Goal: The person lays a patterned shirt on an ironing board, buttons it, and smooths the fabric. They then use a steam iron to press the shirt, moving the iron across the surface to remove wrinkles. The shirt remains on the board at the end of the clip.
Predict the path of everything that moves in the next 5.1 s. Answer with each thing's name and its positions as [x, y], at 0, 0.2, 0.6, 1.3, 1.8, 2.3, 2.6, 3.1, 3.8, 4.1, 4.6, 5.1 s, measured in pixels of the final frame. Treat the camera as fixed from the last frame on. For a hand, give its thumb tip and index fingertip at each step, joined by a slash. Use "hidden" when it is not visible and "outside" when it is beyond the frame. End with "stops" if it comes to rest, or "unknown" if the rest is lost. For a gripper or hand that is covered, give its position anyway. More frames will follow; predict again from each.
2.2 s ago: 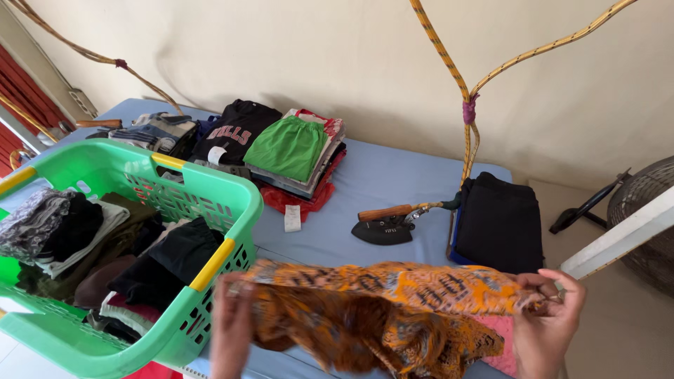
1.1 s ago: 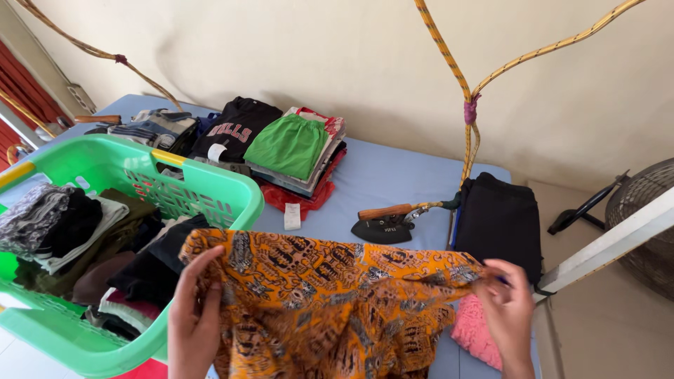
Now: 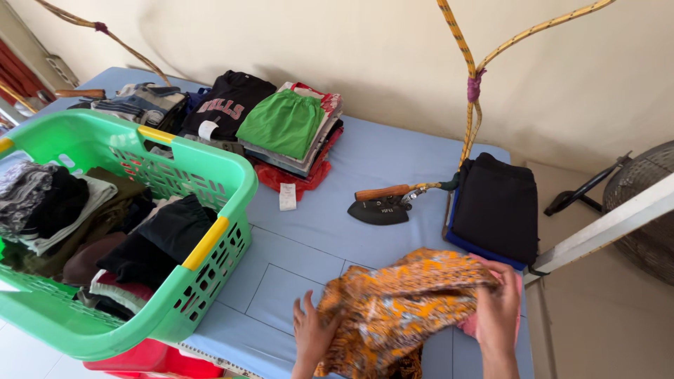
orange patterned batik shirt: [398, 311] [411, 313] [414, 309] [357, 301] [366, 299] [374, 299] [381, 295] [398, 282] [367, 293] stops
left hand: [344, 309]/[309, 280] [346, 314]/[337, 319] [276, 266]/[270, 252] [283, 284]/[285, 293] [298, 295]/[261, 274] [342, 344]/[348, 337] [279, 273]/[283, 284] [282, 211]/[279, 212] [290, 342]/[296, 324] [390, 334]/[364, 320] [378, 341]/[377, 318] [375, 370]/[369, 341]
right hand: [477, 284]/[479, 269] [506, 281]/[498, 270] [561, 275]/[543, 262] [412, 349]/[437, 343] [419, 321]/[448, 330] [467, 293]/[469, 289] [488, 275]/[498, 261] [558, 245]/[599, 210] [439, 327]/[439, 293] [432, 321]/[433, 288] [382, 323]/[385, 314] [352, 321]/[358, 296]

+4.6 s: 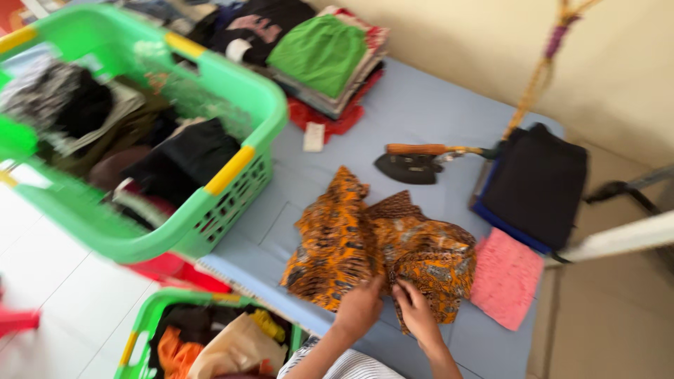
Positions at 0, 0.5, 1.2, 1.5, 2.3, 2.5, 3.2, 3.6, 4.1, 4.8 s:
orange patterned batik shirt: [374, 251] [376, 250] [361, 245] stops
red plastic stool: [177, 274] [177, 274] [177, 274] [177, 274] [177, 274] [177, 274] [235, 281] [297, 330] outside outside
left hand: [380, 296]/[383, 274] [373, 320]/[371, 294] [307, 333]/[297, 316] [250, 348]/[242, 337] [187, 313]/[182, 306] [196, 306]/[191, 301] [245, 328]/[240, 317] [277, 346]/[259, 323] outside outside/[274, 355]
right hand: [387, 280]/[391, 272] [358, 273]/[368, 251] [296, 302]/[290, 271] [271, 312]/[260, 289] [170, 276]/[210, 235] [166, 259]/[196, 247] [266, 295]/[291, 275] [318, 361]/[352, 338] outside outside/[341, 353]

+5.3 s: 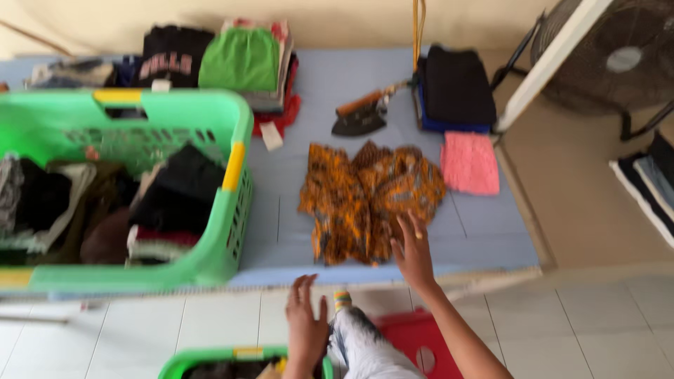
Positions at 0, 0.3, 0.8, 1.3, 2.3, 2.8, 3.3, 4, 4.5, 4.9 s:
left hand: [325, 295]/[316, 271] [367, 224]/[368, 211] [369, 216]/[359, 212] [348, 193]/[351, 188] [366, 210]/[355, 205] [352, 191]/[349, 186] [372, 194]/[372, 193] [372, 203]/[369, 192] [375, 206]/[372, 199] [374, 207]/[369, 204]
right hand: [387, 231]/[395, 202] [386, 207]/[382, 193] [385, 212]/[375, 204] [383, 191]/[376, 188] [376, 187]/[379, 175] [383, 182]/[374, 166] [388, 194]/[377, 186] [382, 195]/[376, 190] [385, 198]/[378, 183] [388, 198]/[385, 195]

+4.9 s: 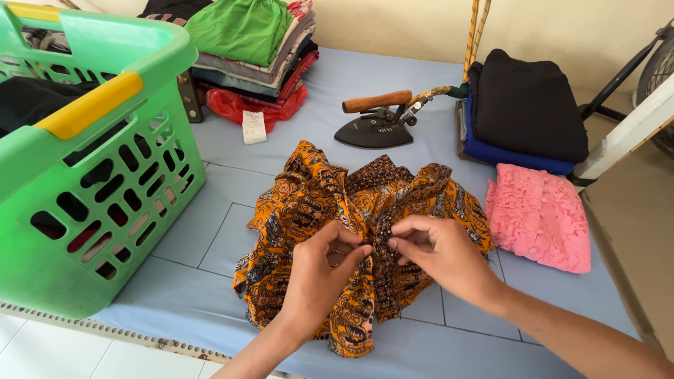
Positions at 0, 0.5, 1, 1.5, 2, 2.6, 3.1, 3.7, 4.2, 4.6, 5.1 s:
left hand: [367, 253]/[359, 246] [370, 255]/[371, 246] [369, 255]/[367, 244] [368, 254]/[365, 250] [378, 256]/[368, 251] [366, 251]/[365, 251] [369, 250]/[368, 249] [376, 254]/[374, 249] [374, 243]/[373, 239] [379, 242]/[376, 241] [375, 239]/[370, 246]
right hand: [393, 243]/[389, 239] [387, 251]/[381, 242] [385, 250]/[379, 242] [384, 249]/[381, 248] [388, 248]/[384, 247] [396, 252]/[391, 253] [382, 257]/[378, 243] [388, 252]/[383, 249] [390, 246]/[381, 237] [388, 249]/[384, 244] [388, 251]/[383, 243]

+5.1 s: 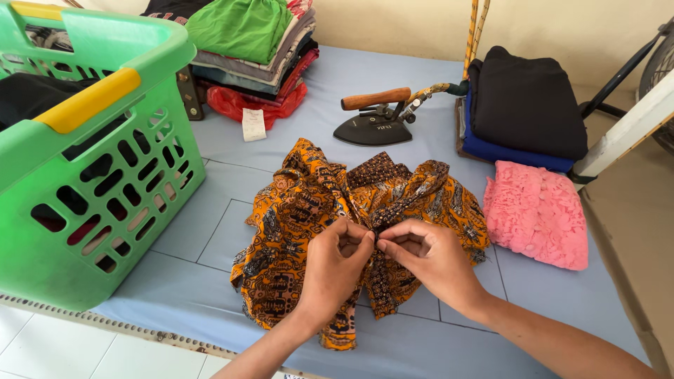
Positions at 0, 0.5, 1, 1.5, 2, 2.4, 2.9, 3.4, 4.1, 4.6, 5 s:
left hand: [372, 235]/[367, 242] [374, 238]/[370, 243] [373, 239]/[369, 244] [385, 285]/[373, 256] [365, 252]/[360, 241] [362, 259]/[360, 235] [376, 251]/[387, 240] [388, 263]/[382, 256] [388, 258]/[385, 250] [381, 264]/[386, 248] [388, 260]/[384, 237]
right hand: [385, 247]/[380, 240] [387, 247]/[389, 240] [387, 244]/[386, 241] [406, 239]/[407, 219] [419, 256]/[414, 234] [414, 257]/[411, 229] [410, 239]/[410, 235] [393, 266]/[399, 261] [401, 257]/[402, 246] [402, 260]/[400, 258] [402, 258]/[402, 258]

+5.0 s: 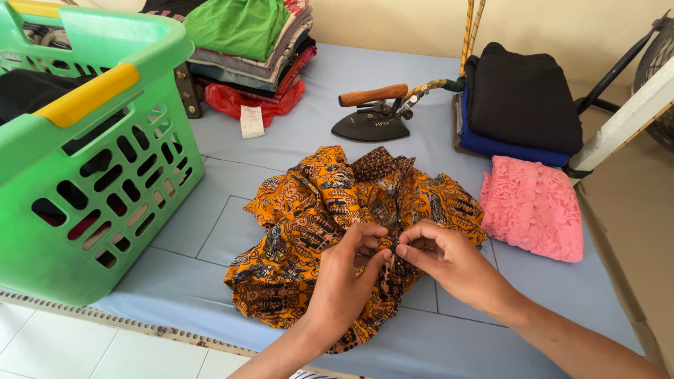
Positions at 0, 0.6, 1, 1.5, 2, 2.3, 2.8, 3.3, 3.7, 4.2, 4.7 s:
left hand: [386, 254]/[382, 231] [388, 255]/[380, 230] [394, 255]/[385, 230] [391, 253]/[385, 226] [378, 253]/[392, 217] [380, 252]/[405, 214] [393, 249]/[397, 238] [395, 256]/[396, 247] [399, 255]/[402, 236] [410, 252]/[404, 244] [406, 265]/[411, 252]
right hand: [400, 252]/[400, 253] [400, 260]/[399, 253] [406, 254]/[404, 256] [407, 251]/[404, 251] [404, 255]/[409, 238] [405, 255]/[411, 237] [414, 252]/[414, 237] [414, 254]/[422, 254] [415, 260]/[425, 260] [421, 257]/[427, 252] [423, 255]/[428, 244]

